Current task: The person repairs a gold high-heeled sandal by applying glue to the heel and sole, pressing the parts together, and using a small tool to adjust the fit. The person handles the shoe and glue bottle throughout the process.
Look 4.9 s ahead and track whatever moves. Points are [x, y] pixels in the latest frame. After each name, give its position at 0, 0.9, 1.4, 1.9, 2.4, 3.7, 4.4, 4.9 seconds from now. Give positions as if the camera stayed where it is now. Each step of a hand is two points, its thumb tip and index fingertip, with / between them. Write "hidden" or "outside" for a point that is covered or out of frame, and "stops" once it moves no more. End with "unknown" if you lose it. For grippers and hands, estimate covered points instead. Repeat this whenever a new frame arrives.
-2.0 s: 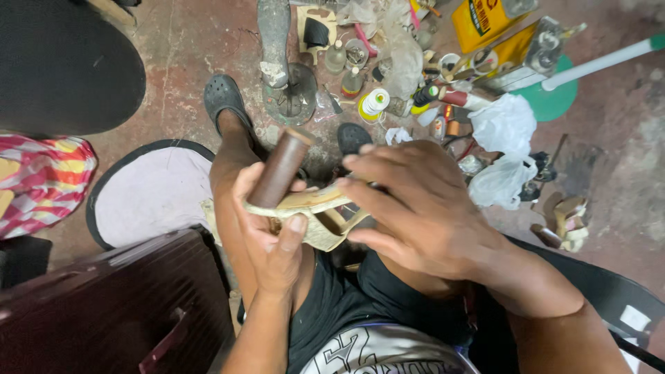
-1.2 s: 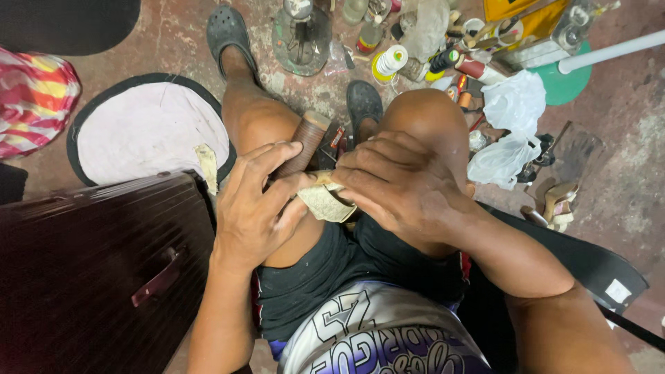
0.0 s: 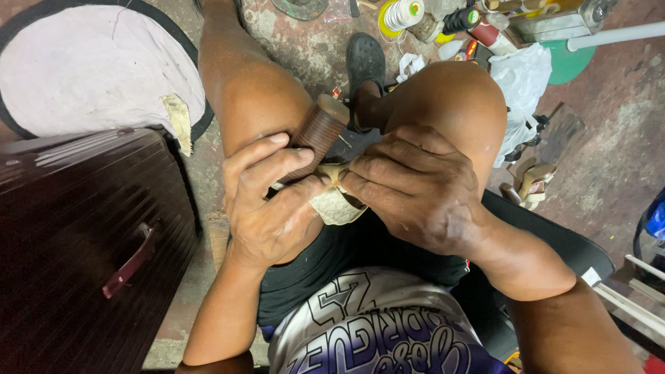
left hand: [325, 191]/[326, 178] [326, 194]/[325, 178] [318, 191]/[322, 179] [325, 194]/[324, 179] [323, 196]/[323, 179] [326, 195]/[321, 179] [326, 201]/[310, 188] [325, 192]/[310, 183]
right hand: [366, 190]/[344, 177] [364, 188]/[344, 176] [360, 190]/[338, 177] [370, 197]/[339, 182] [372, 197]/[337, 182] [350, 195]/[352, 161] [368, 192]/[330, 174] [362, 190]/[329, 169]

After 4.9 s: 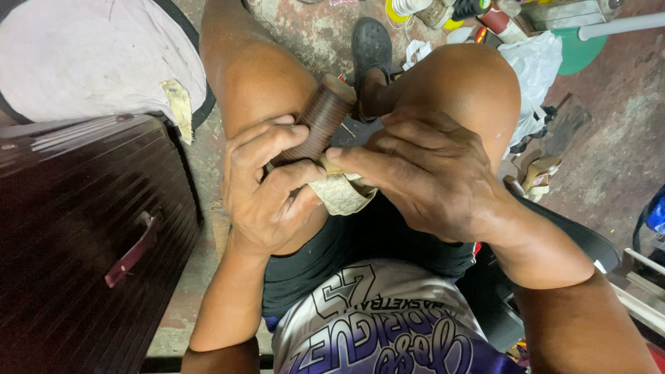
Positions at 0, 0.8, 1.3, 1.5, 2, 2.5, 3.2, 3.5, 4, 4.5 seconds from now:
gold high-heeled sandal: [335, 175] [358, 170] [369, 159] [387, 156] [397, 158] [382, 188] [309, 135] [255, 91] outside outside
left hand: [333, 176]/[318, 165] [325, 176]/[340, 156] [378, 173]/[352, 115] [395, 164]/[391, 110] [400, 156]/[401, 116] [365, 258]/[342, 235] [272, 153]/[300, 105] [197, 85]/[269, 44] [329, 22]/outside [395, 25]/outside
right hand: [372, 174]/[339, 148] [384, 195]/[407, 107] [386, 178]/[412, 97] [390, 175]/[413, 96] [390, 177]/[422, 96] [411, 183]/[475, 120] [404, 214]/[492, 151] [506, 145]/[548, 100] [472, 64]/[475, 67] [472, 50]/[483, 62]

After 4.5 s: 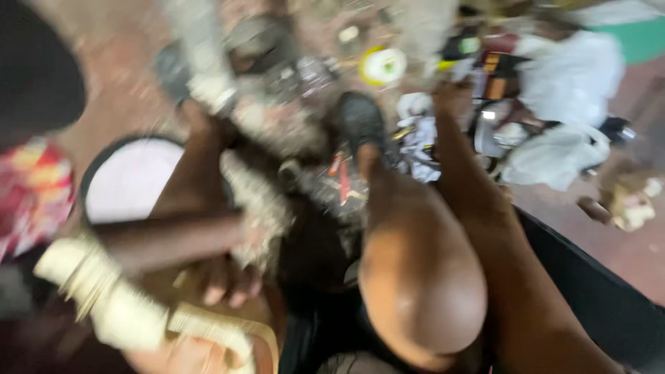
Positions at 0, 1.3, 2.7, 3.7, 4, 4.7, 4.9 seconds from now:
gold high-heeled sandal: [151, 301] [188, 367] [200, 353] [200, 358] [203, 355] [204, 348] [205, 347]
left hand: [199, 335]/[164, 261] outside/[208, 341] outside/[218, 325] outside/[221, 330] outside/[224, 330] outside/[220, 321] outside/[221, 320]
right hand: [444, 66]/[464, 71] outside outside outside outside outside outside

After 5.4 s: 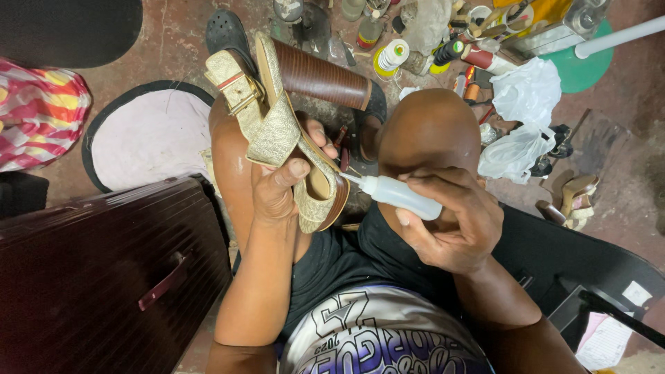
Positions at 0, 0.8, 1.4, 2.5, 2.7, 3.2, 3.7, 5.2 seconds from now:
gold high-heeled sandal: [288, 133] [282, 131] [308, 133] [310, 140] [310, 138] [313, 140] stops
small translucent glue bottle: [401, 196] [422, 190] [378, 153] [366, 158] [366, 158] [368, 159] [369, 158] [373, 159]
left hand: [305, 165]/[303, 119] [301, 165]/[297, 119] [326, 172]/[329, 129] [331, 176]/[328, 144] [333, 177]/[330, 146] [335, 176]/[331, 148] [336, 175]/[331, 148] [338, 179]/[336, 146]
right hand: [397, 204]/[419, 181] [425, 203]/[451, 169] [356, 167]/[369, 135] [347, 181]/[349, 158] [347, 180]/[348, 155] [350, 180]/[350, 160] [351, 180]/[351, 162] [356, 182]/[360, 159]

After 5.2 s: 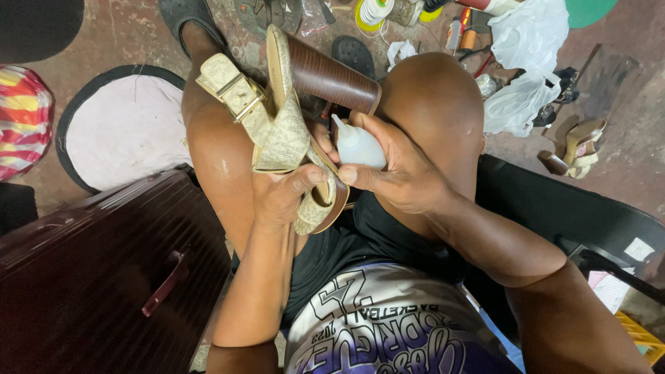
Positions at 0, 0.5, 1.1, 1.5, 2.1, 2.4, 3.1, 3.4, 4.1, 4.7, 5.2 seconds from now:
gold high-heeled sandal: [292, 131] [266, 131] [277, 129] [278, 128] [281, 128] [281, 129] [281, 129] [281, 127] [282, 127] [280, 124] [281, 122]
small translucent glue bottle: [359, 145] [388, 161] [400, 185] [395, 184] [394, 188] [395, 192] [393, 191] [393, 191] [395, 194] [409, 195] [378, 164]
left hand: [321, 173]/[316, 134] [296, 173]/[287, 121] [306, 167]/[294, 116] [306, 169]/[300, 121] [310, 168]/[301, 122] [309, 169]/[301, 120] [311, 168]/[299, 118] [311, 167]/[301, 119] [311, 165]/[302, 121] [305, 165]/[299, 116] [313, 165]/[312, 125]
right hand: [342, 175]/[344, 146] [382, 182]/[389, 148] [394, 190]/[412, 169] [386, 189]/[403, 170] [386, 193]/[397, 174] [391, 195]/[401, 179] [391, 194]/[395, 178] [390, 192]/[395, 177] [394, 194]/[398, 179] [409, 197]/[420, 175] [378, 181]/[384, 140]

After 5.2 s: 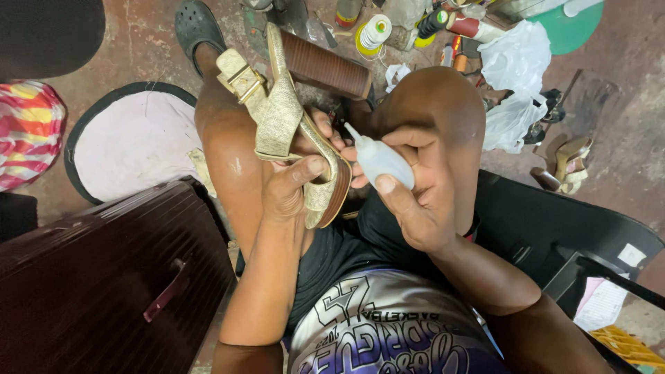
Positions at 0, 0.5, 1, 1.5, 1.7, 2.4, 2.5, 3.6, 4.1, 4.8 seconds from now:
left hand: [320, 163]/[319, 127] [326, 161]/[321, 135] [332, 152]/[326, 128] [335, 150]/[326, 128] [334, 150]/[325, 128] [335, 150]/[323, 128] [334, 149]/[323, 128] [336, 152]/[325, 131] [335, 153]/[328, 131] [320, 167]/[327, 142]
right hand: [382, 178]/[387, 140] [376, 189]/[381, 153] [376, 180]/[377, 143] [375, 176]/[376, 139] [376, 175]/[374, 138] [374, 173]/[374, 136] [375, 173]/[373, 135] [375, 174]/[373, 137] [383, 176]/[378, 141] [389, 185]/[384, 149]

